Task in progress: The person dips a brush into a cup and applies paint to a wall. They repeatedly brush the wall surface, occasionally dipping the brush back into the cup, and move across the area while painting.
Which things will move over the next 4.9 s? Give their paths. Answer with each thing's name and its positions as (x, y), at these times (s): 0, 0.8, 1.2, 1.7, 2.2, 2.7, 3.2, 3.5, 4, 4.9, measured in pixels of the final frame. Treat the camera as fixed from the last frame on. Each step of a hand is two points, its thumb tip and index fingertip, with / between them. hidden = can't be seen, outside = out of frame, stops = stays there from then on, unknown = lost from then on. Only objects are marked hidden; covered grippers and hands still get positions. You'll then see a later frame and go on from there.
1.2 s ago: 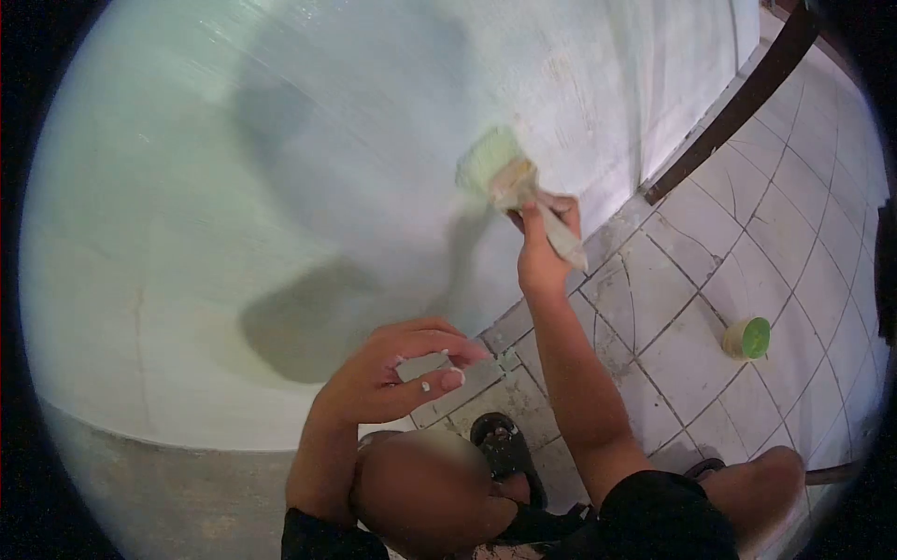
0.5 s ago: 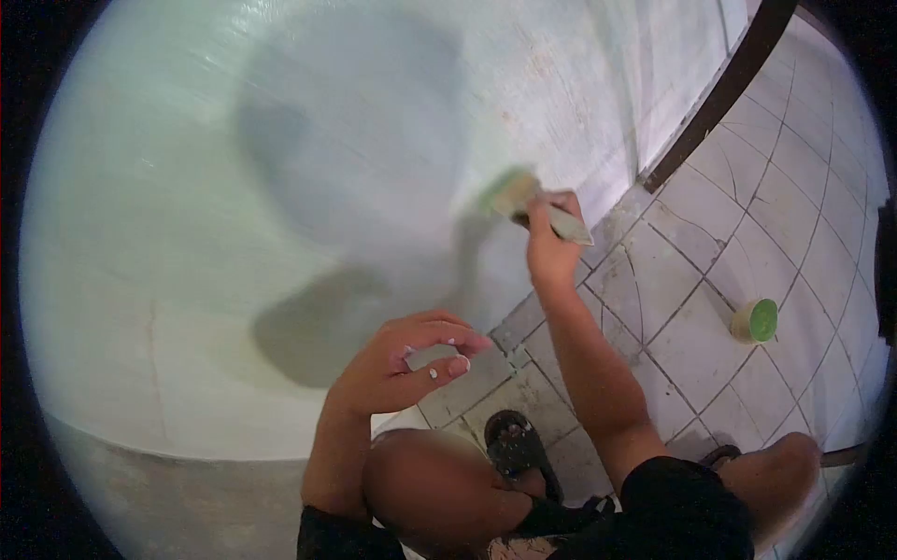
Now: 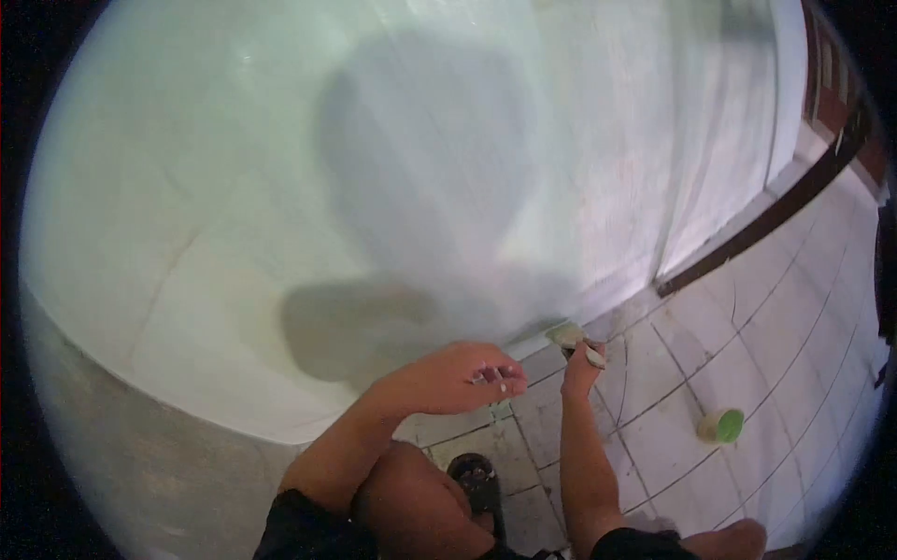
wide paintbrush with pale handle: (576, 342) (584, 326) (496, 31) (579, 234) (615, 382) (602, 353) (575, 350) (564, 290) (677, 322) (806, 344)
left hand: (518, 383)/(518, 374) (503, 412)/(499, 400) (525, 388)/(528, 383) (520, 409)/(514, 395) (550, 413)/(542, 402) (550, 423)/(541, 415) (492, 411)/(489, 400) (468, 412)/(469, 401) (530, 416)/(530, 406) (655, 390)/(637, 394)
right hand: (582, 334)/(586, 332) (588, 317)/(597, 311) (516, 7)/(517, 13) (587, 238)/(593, 236) (627, 377)/(626, 377) (606, 358)/(608, 350) (576, 352)/(580, 344) (576, 305)/(577, 295) (690, 334)/(693, 326) (820, 348)/(814, 334)

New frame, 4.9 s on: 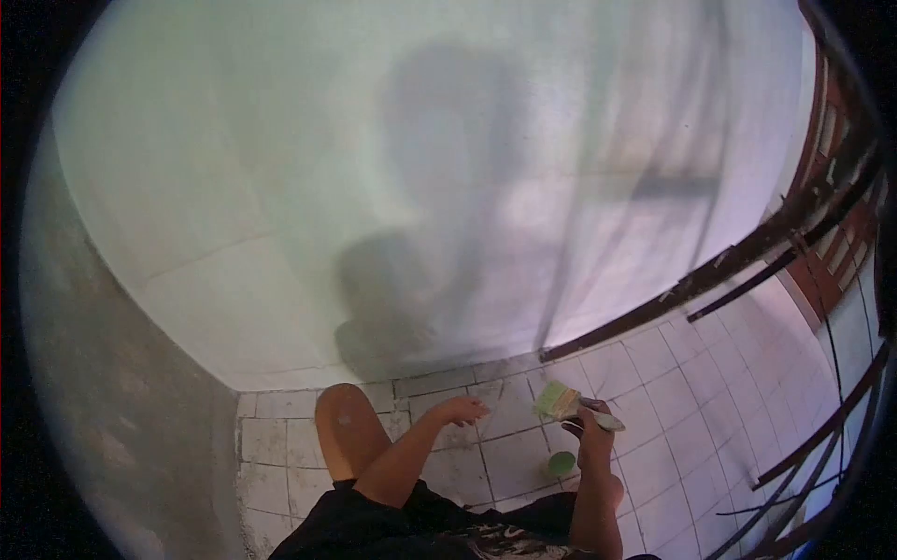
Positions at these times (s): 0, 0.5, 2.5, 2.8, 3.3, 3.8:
wide paintbrush with pale handle: (573, 406) (633, 438) hidden hidden hidden hidden
left hand: (490, 409)/(483, 411) (590, 352)/(587, 337) (650, 353)/(638, 319) (647, 342)/(636, 311) (638, 359)/(631, 320) unknown
right hand: (584, 412)/(584, 403) (639, 439)/(638, 433) (647, 386)/(647, 377) (638, 340)/(639, 328) (622, 330)/(623, 319) unknown

